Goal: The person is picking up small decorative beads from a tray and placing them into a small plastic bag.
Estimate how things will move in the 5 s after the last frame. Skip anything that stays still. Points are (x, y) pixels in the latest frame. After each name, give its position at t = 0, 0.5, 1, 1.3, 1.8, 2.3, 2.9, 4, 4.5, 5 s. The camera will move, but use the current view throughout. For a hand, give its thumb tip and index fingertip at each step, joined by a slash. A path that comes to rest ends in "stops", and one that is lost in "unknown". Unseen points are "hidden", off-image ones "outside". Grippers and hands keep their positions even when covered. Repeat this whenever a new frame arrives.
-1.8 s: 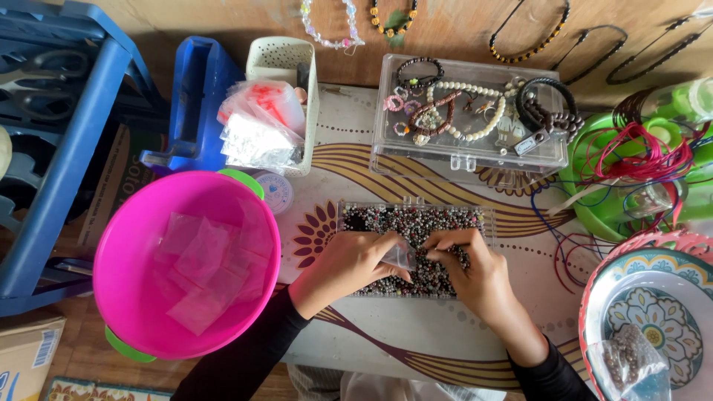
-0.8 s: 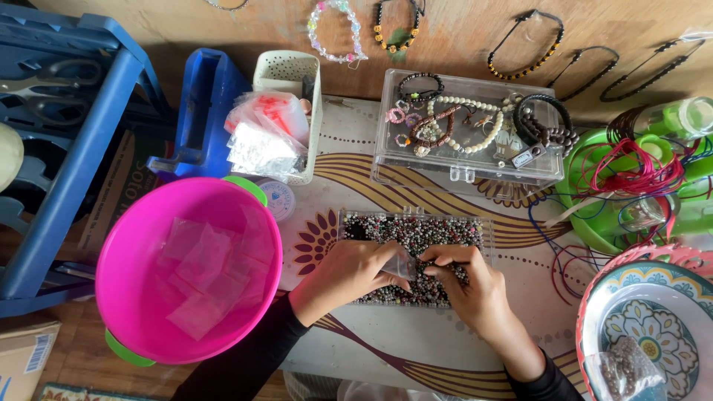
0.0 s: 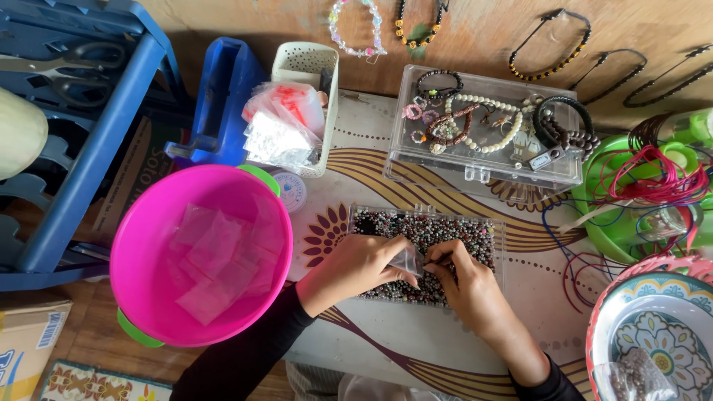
small clear zip bag with dark beads: (407, 260) (409, 263) (407, 263) (409, 262) (407, 261) (409, 262) (403, 257) (422, 225) (453, 255) (425, 255)
thin dark metal bead scoop: (438, 261) (447, 259) (442, 260) (444, 259) (436, 265) (448, 261) (433, 275) hidden hidden hidden
left hand: (415, 281)/(403, 256) (415, 286)/(406, 258) (416, 284)/(407, 257) (418, 284)/(406, 257) (414, 282)/(402, 259) (417, 284)/(408, 257) (411, 278)/(395, 251) (428, 245)/(431, 196) (466, 258)/(473, 224) (431, 237)/(464, 248)
right hand: (436, 272)/(438, 256) (439, 269)/(446, 255) (437, 269)/(439, 254) (441, 266)/(444, 254) (432, 275)/(435, 259) (440, 268)/(452, 257) (427, 285)/(428, 270) (440, 271)/(443, 235) (447, 272)/(440, 264) (472, 259)/(470, 253)

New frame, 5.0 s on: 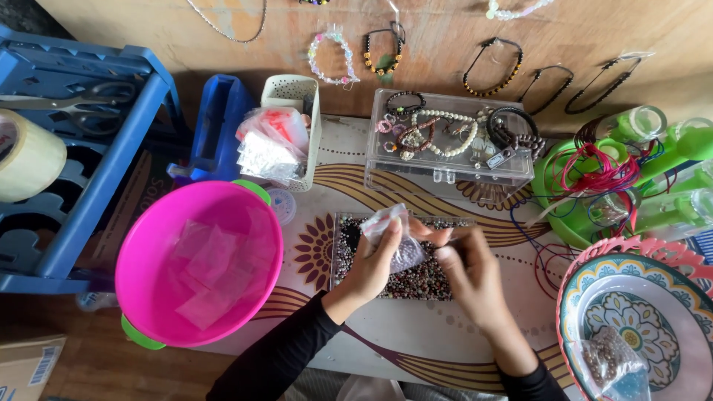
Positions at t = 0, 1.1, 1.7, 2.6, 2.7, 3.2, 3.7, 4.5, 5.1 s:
small clear zip bag with dark beads: (396, 238) (411, 240) (412, 250) (415, 247) (414, 246) (414, 248) (414, 257) (416, 261) (418, 261)
thin dark metal bead scoop: hidden (463, 241) (459, 251) (447, 252) (447, 254) (447, 256) (460, 252) (468, 256) (450, 255)
left hand: (398, 221)/(428, 230) (405, 252)/(425, 220) (429, 270)/(417, 234) (429, 270)/(415, 233) (428, 267)/(413, 233) (430, 271)/(416, 234) (431, 280)/(418, 245) stops
right hand: (441, 245)/(440, 242) (452, 240)/(458, 237) (452, 256)/(457, 246) (445, 260)/(447, 247) (445, 260)/(446, 247) (445, 263)/(445, 251) (451, 256)/(457, 247) (452, 261)/(462, 253) (447, 262)/(448, 251)

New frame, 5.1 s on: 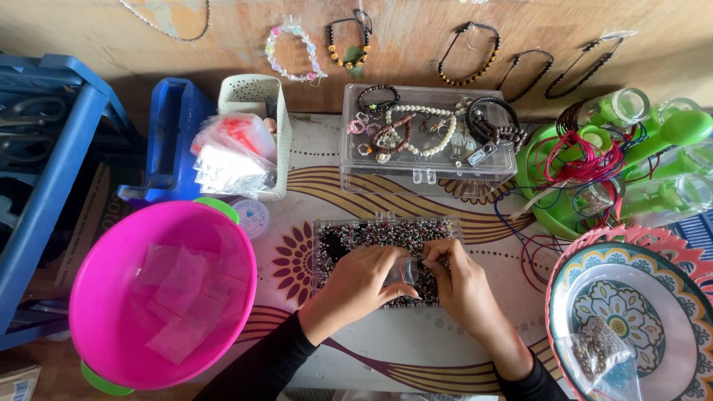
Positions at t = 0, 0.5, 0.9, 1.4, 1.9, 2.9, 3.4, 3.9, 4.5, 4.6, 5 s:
thin dark metal bead scoop: (436, 261) (434, 261) (443, 266) (438, 259) (444, 260) (428, 270) (446, 265) (421, 267) (445, 272) (442, 277) (425, 267)
left hand: (419, 294)/(402, 257) (419, 295)/(404, 257) (419, 295)/(404, 259) (421, 294)/(404, 259) (418, 293)/(403, 258) (411, 278)/(400, 247) (412, 284)/(400, 253) (411, 283)/(396, 252) (410, 288)/(399, 254) (413, 300)/(402, 259) (408, 283)/(393, 245)
right hand: (433, 267)/(433, 257) (434, 268)/(430, 254) (437, 272)/(437, 264) (435, 263)/(435, 253) (437, 266)/(439, 255) (420, 271)/(423, 266) (433, 268)/(443, 261) (419, 273)/(416, 264) (443, 270)/(447, 269) (432, 275)/(437, 274) (419, 272)/(414, 262)

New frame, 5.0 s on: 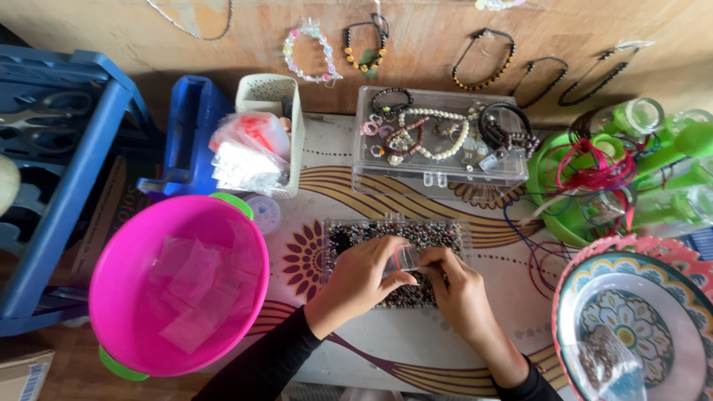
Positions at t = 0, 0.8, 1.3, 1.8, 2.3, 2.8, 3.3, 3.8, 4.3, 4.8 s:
small clear zip bag with dark beads: (403, 260) (403, 267) (400, 258) (391, 238) (397, 251) (396, 254) (398, 254) (394, 261) (392, 261) (394, 267)
thin dark metal bead scoop: (435, 266) (449, 274) (430, 269) (432, 262) (443, 268) (434, 267) (428, 272) (436, 271) (433, 272) (436, 264)
left hand: (418, 281)/(405, 243) (422, 292)/(412, 252) (418, 279)/(405, 240) (403, 251)/(389, 225) (413, 271)/(401, 235) (411, 271)/(396, 241) (413, 275)/(397, 240) (407, 284)/(392, 247) (405, 285)/(390, 246) (408, 292)/(391, 255)
right hand: (429, 271)/(424, 261) (438, 275)/(446, 270) (425, 275)/(422, 264) (428, 270)/(426, 260) (439, 273)/(436, 261) (430, 273)/(430, 265) (426, 278)/(421, 267) (429, 274)/(431, 264) (430, 280)/(426, 265) (432, 268)/(432, 258)

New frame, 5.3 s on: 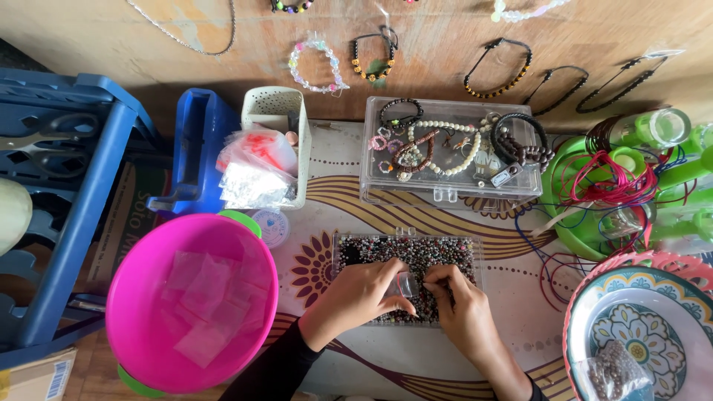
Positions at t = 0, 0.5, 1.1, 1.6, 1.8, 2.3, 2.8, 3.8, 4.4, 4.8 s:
small clear zip bag with dark beads: (402, 285) (400, 285) (403, 285) (403, 286) (403, 285) (402, 293) (368, 265) (353, 257) stops
thin dark metal bead scoop: (438, 284) (450, 295) (434, 294) (433, 294) (437, 292) (456, 301) (462, 255) (430, 258) (383, 272) (412, 255)
left hand: (416, 309)/(400, 270) (413, 311)/(399, 273) (416, 310)/(400, 270) (415, 309)/(401, 269) (414, 308)/(400, 270) (414, 319)/(405, 281) (365, 280)/(386, 248) (353, 275)/(367, 239) stops
right hand: (436, 290)/(433, 281) (440, 297)/(443, 293) (430, 301)/(428, 292) (430, 302)/(427, 293) (436, 300)/(431, 290) (443, 302)/(448, 299) (449, 254)/(459, 254) (428, 258)/(424, 255) (381, 271)/(386, 272) (413, 252)/(417, 255)

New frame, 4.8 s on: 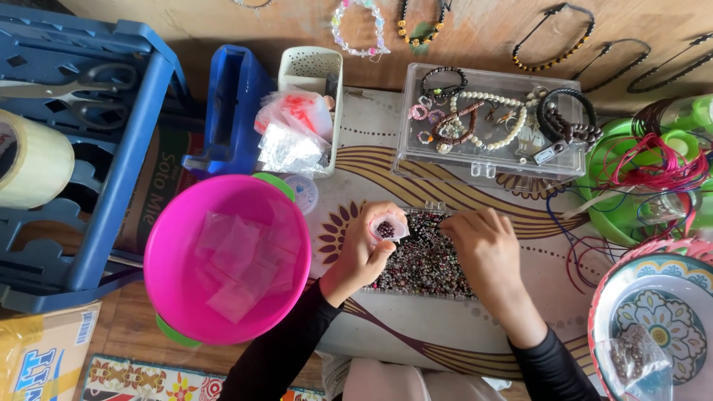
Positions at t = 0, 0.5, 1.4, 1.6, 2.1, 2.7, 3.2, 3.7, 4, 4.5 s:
small clear zip bag with dark beads: (388, 228) (386, 230) (393, 233) (393, 234) (398, 220) (409, 236) (413, 242) (415, 243) stops
thin dark metal bead scoop: (440, 228) (427, 244) (443, 242) (450, 240) (443, 250) (437, 267) (463, 256) (441, 269) (438, 270) (462, 252)
left hand: (391, 245)/(398, 209) (391, 247)/(398, 210) (400, 254)/(404, 214) (400, 254)/(404, 216) (413, 239)/(402, 195) (421, 258)/(412, 223) (424, 267)/(419, 228) (424, 268)/(417, 230) (424, 268)/(416, 230) (424, 273)/(419, 236)
right hand: (441, 226)/(446, 228) (428, 241)/(434, 245) (444, 246)/(438, 243) (444, 245)/(442, 225) (436, 250)/(439, 247) (434, 266)/(435, 266) (469, 251)/(466, 261) (440, 273)/(441, 264) (433, 274)/(434, 264) (470, 253)/(478, 257)

